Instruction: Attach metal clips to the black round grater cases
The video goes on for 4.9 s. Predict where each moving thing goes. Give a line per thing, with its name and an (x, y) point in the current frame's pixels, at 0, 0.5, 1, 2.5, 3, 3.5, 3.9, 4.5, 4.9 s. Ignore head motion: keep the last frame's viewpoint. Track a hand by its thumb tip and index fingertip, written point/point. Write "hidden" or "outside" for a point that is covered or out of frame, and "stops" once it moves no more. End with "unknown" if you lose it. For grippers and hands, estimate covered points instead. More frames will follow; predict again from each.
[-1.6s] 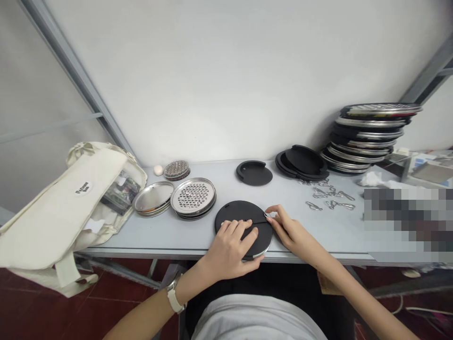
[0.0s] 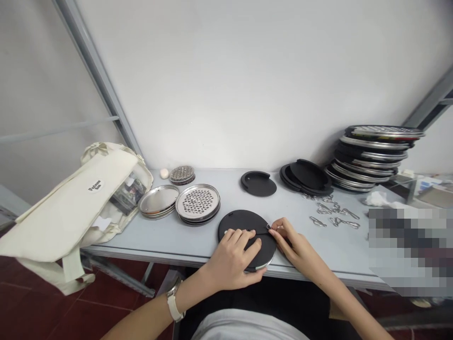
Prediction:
right hand: (272, 231)/(273, 233) (273, 231)/(267, 224) (273, 231)/(268, 228) (276, 232)/(269, 228) (274, 232)/(268, 227) (274, 232)/(268, 228) (275, 231)/(266, 225) (276, 234)/(269, 228) (276, 235)/(269, 228)

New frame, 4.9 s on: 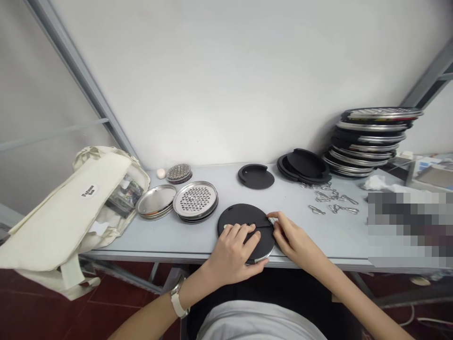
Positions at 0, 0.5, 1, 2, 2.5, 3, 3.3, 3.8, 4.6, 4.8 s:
right hand: (274, 227)/(267, 221) (275, 223)/(266, 216) (274, 223)/(266, 220) (274, 223)/(268, 221) (274, 222)/(269, 221) (274, 222)/(269, 220) (275, 222)/(269, 221) (274, 222)/(268, 215) (275, 223)/(275, 230) (274, 224)/(273, 228)

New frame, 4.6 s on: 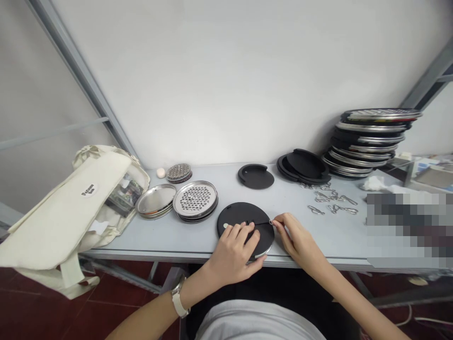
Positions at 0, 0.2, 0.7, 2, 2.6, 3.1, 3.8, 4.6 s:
right hand: (275, 223)/(275, 230) (274, 223)/(273, 227) (276, 222)/(272, 219) (274, 222)/(262, 214) (274, 223)/(260, 213) (276, 223)/(262, 213) (274, 222)/(267, 222) (275, 222)/(268, 218)

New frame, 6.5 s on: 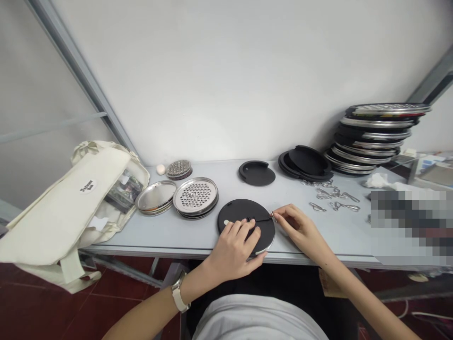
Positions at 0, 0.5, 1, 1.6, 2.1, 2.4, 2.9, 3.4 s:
right hand: (276, 215)/(273, 218) (278, 212)/(279, 220) (271, 212)/(270, 212) stops

